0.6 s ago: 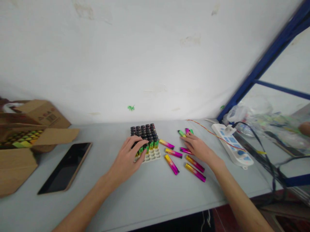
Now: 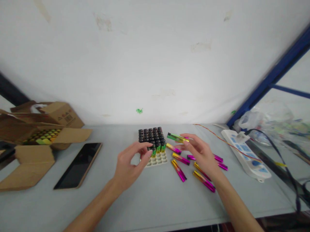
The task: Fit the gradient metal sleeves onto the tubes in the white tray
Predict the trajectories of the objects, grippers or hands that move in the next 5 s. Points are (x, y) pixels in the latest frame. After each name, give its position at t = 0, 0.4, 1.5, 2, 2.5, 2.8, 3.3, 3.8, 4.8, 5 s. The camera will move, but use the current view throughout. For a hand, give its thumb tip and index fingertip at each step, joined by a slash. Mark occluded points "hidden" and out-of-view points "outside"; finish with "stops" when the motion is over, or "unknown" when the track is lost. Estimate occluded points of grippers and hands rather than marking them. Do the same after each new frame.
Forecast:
green-yellow gradient lighter: (177, 138) (152, 150) (148, 154) (155, 161) (163, 149) (160, 150) hidden hidden hidden hidden
green-yellow gradient lighter: (200, 138) (200, 138) (200, 138) (200, 138) (200, 138) (200, 138) (200, 138) (198, 139) (154, 144) (154, 149)
left hand: (150, 152)/(153, 145) (151, 145)/(154, 140) (156, 153)/(147, 164) (162, 155)/(155, 169) (164, 143)/(164, 150) (166, 151)/(165, 148) (163, 151)/(165, 148) (161, 151)/(165, 144) (156, 143)/(156, 146) (160, 147)/(154, 157)
right hand: (183, 143)/(179, 138) (157, 158)/(160, 159) unknown

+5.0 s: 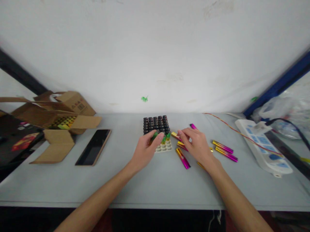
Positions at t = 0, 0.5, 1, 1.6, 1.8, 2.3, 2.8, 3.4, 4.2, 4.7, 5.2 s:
green-yellow gradient lighter: (155, 136) (154, 139) (159, 135) (166, 131) (167, 133) (167, 138) (166, 138) (163, 135) stops
left hand: (163, 134)/(157, 144) (161, 137)/(155, 146) (167, 135)/(164, 135) (176, 134)/(174, 128) (173, 134)/(175, 130) (173, 135)/(178, 136) (171, 135)/(175, 140) (159, 128)/(164, 118) (155, 144)/(148, 116) (155, 141)/(153, 120) (155, 141)/(152, 118)
right hand: (178, 132)/(178, 139) (178, 133)/(178, 140) (181, 130)/(183, 138) (184, 127)/(185, 135) (185, 127)/(186, 135) (186, 126)/(186, 134) (186, 126)/(186, 134) (194, 124)/(190, 128) (198, 122)/(195, 117) (222, 126)/(222, 137) (222, 152)/(218, 145)

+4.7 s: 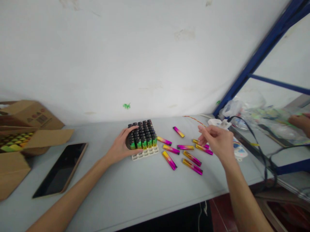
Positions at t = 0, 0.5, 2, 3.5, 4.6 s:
pink-gold gradient lighter: (201, 144) (201, 145) hidden (182, 140) (136, 149)
pink-gold gradient lighter: (186, 147) (186, 147) (173, 143) (173, 141) (173, 141)
pink-gold gradient lighter: (204, 150) (204, 149) hidden hidden (184, 138)
pink-gold gradient lighter: (179, 132) (179, 132) (175, 129) (170, 132) (170, 132)
left hand: (141, 149)/(137, 127) (141, 149)/(137, 126) (132, 144)/(134, 137) (136, 150)/(137, 155) (140, 144)/(143, 149)
right hand: (199, 127)/(200, 136) (202, 149)/(198, 143) (166, 150)/(167, 133) (179, 139)/(179, 140) (157, 147)/(156, 145)

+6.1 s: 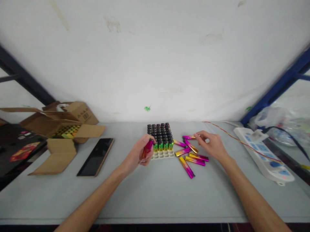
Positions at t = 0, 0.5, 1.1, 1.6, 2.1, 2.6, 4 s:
pink-gold gradient lighter: (183, 152) (183, 152) (183, 152) (181, 152) (181, 148) (171, 153) (155, 155)
left hand: (150, 138)/(153, 145) (152, 151)/(152, 149) (151, 152)/(152, 151) (152, 152)/(146, 149) (155, 150)/(146, 159) (170, 159)/(170, 155) (159, 146)/(157, 158)
right hand: (194, 136)/(193, 138) (194, 137)/(193, 139) (194, 137)/(193, 140) (188, 150)/(187, 147) (185, 150)/(185, 150) (175, 156)/(176, 156) (189, 138)/(188, 146)

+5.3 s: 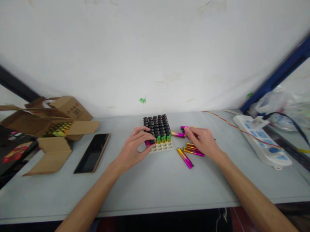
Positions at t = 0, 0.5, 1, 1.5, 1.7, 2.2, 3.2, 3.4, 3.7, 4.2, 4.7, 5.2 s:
pink-gold gradient lighter: (186, 158) (186, 158) (186, 158) (184, 161) (178, 157) (167, 149) (149, 146) (149, 146) (148, 143) (159, 142) stops
left hand: (155, 145)/(157, 141) (154, 142)/(155, 140) (151, 142)/(155, 134) (148, 145)/(151, 145) (153, 149)/(155, 150) (168, 154)/(169, 155) (152, 137)/(150, 152) (152, 138)/(150, 152) (149, 131)/(153, 145) (164, 143)/(166, 139) (159, 142)/(162, 140) (158, 143)/(160, 143)
right hand: (185, 131)/(187, 139) (190, 128)/(194, 138) (190, 133)/(186, 133) (183, 166)/(187, 163) (179, 161)/(182, 160) (172, 151)/(174, 146) (179, 138)/(179, 143) (179, 138)/(179, 143) (182, 136)/(179, 139) (184, 134)/(183, 138) (187, 132)/(185, 135) (192, 136)/(192, 140)

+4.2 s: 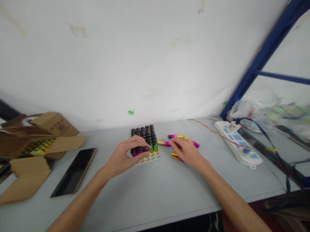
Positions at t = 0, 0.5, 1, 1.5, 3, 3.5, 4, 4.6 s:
pink-gold gradient lighter: (176, 157) (176, 157) (176, 157) (176, 157) (161, 156) (160, 156) (161, 155) (150, 153)
left hand: (149, 153)/(151, 149) (146, 153)/(148, 150) (145, 153)/(146, 153) (148, 154)/(145, 154) (146, 153)/(145, 137) (146, 154)/(145, 136) (147, 155)/(144, 135) (154, 159)/(149, 158)
right hand: (170, 143)/(170, 147) (171, 140)/(171, 144) (177, 144)/(179, 148) (177, 146)/(180, 149) (163, 160)/(163, 157) (161, 161)/(162, 157) (161, 158)/(161, 155) (159, 154)/(159, 148)

